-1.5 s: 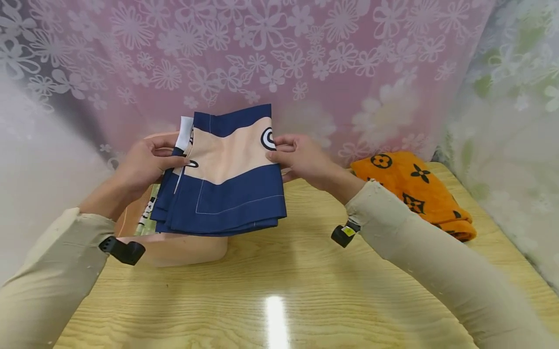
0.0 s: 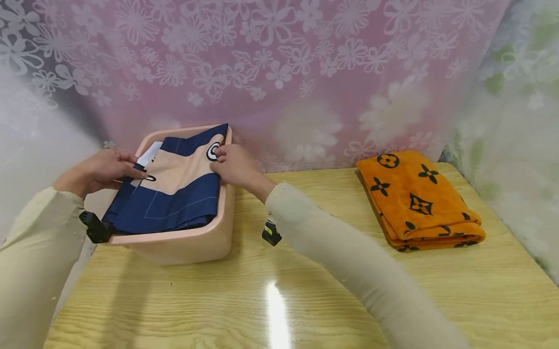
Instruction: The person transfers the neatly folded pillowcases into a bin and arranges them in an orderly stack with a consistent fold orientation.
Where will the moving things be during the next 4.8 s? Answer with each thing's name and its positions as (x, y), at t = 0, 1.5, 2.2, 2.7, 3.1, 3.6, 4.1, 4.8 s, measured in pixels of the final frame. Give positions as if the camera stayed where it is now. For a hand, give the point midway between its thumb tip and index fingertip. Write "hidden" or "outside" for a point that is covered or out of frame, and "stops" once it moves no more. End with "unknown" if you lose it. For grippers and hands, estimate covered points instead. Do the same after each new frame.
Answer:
navy and peach folded pillowcase: (175, 182) (173, 189) (187, 198) stops
left hand: (156, 173) (154, 174) (182, 163) (223, 157) (253, 174) (283, 195) (295, 201) (303, 202)
right hand: (219, 159) (214, 163) (225, 169) (263, 166) (301, 171) unknown

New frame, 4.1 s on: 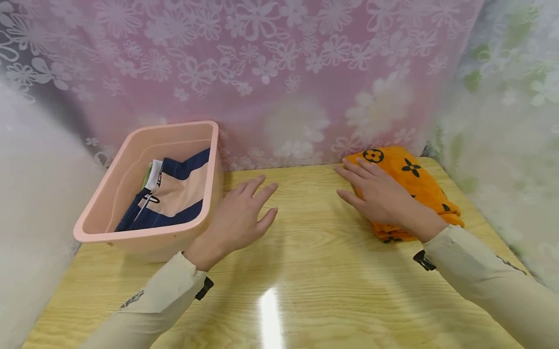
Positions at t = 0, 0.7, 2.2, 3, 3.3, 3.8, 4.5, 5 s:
orange patterned folded pillowcase: (406, 187) (406, 187) (406, 187) (406, 187) (402, 191) (402, 191) (377, 204) (350, 216)
left hand: (282, 196) (290, 196) (316, 200) (319, 199) (320, 202) (311, 202) (296, 203) (288, 203)

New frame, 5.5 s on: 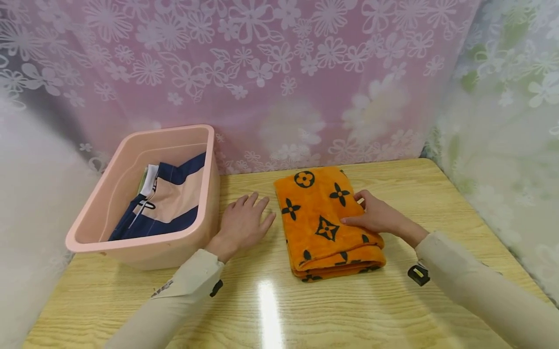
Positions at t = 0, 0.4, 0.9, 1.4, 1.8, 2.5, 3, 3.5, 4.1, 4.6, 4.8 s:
orange patterned folded pillowcase: (327, 223) (326, 223) (326, 223) (327, 223) (327, 223) (328, 223) (327, 223) (327, 223) (327, 212) (320, 186) (310, 171)
left hand: (278, 206) (279, 202) (284, 209) (298, 215) (300, 216) (306, 217) (306, 214) (305, 214) (300, 202) (284, 172) (272, 155)
right hand: (353, 210) (360, 197) (359, 202) (356, 204) (356, 204) (357, 205) (357, 203) (359, 200) (366, 190) (365, 166) (356, 153)

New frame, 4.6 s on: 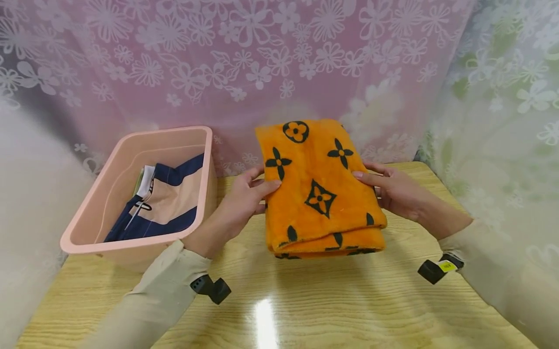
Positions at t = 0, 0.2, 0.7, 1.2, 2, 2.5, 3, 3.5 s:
orange patterned folded pillowcase: (319, 188) (309, 173) (257, 147) (209, 150) (163, 168) (147, 176) (141, 182) (142, 184)
left hand: (283, 173) (272, 157) (223, 128) (179, 129) (138, 150) (121, 161) (116, 169) (119, 173)
right hand: (362, 168) (354, 155) (311, 131) (268, 133) (220, 145) (202, 151) (193, 158) (192, 161)

